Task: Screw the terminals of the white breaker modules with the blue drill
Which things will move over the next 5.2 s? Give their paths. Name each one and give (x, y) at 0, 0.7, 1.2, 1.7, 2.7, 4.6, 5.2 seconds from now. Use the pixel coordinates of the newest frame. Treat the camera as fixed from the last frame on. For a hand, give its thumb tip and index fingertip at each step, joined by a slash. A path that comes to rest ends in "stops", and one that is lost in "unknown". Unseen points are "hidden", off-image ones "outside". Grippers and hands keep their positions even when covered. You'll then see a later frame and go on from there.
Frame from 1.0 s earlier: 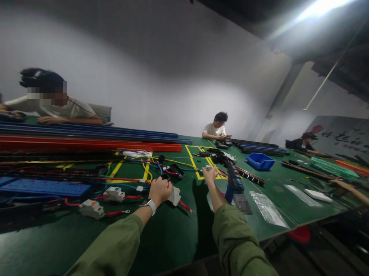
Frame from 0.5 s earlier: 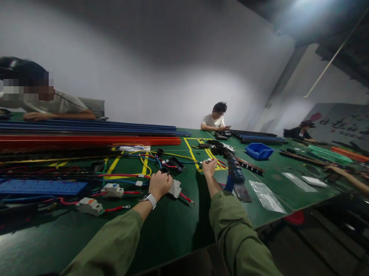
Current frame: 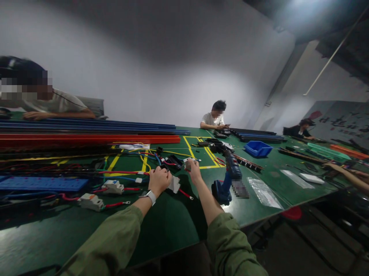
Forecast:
white breaker module with red lead: (174, 184) (176, 181) (153, 145) (159, 158) (161, 161) (123, 158) (123, 166)
left hand: (171, 172)/(169, 177) (174, 176)/(170, 177) (154, 144)/(155, 152) (162, 157)/(153, 153) (177, 165)/(175, 165) (122, 162)/(123, 153) (174, 166)/(175, 162)
right hand: (189, 159)/(190, 160) (186, 162)/(185, 164) (187, 163)/(186, 164) (185, 163)/(187, 165) (185, 164)/(188, 164) (183, 166)/(186, 165) (181, 168)/(185, 165)

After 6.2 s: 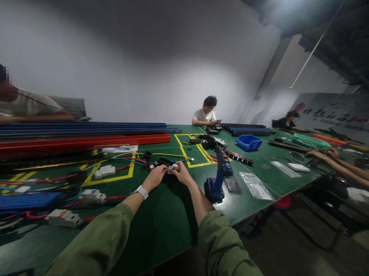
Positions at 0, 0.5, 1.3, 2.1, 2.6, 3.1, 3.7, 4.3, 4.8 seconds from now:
blue cordless drill: (220, 176) (220, 176) (221, 173) (200, 189) (193, 188) stops
right hand: (172, 170)/(174, 166) (172, 173)/(173, 166) (214, 170)/(219, 167) (191, 183)/(192, 184) (183, 184)/(184, 181) (182, 185)/(183, 184) (181, 185)/(182, 184) (180, 185)/(182, 184) (181, 186)/(181, 187)

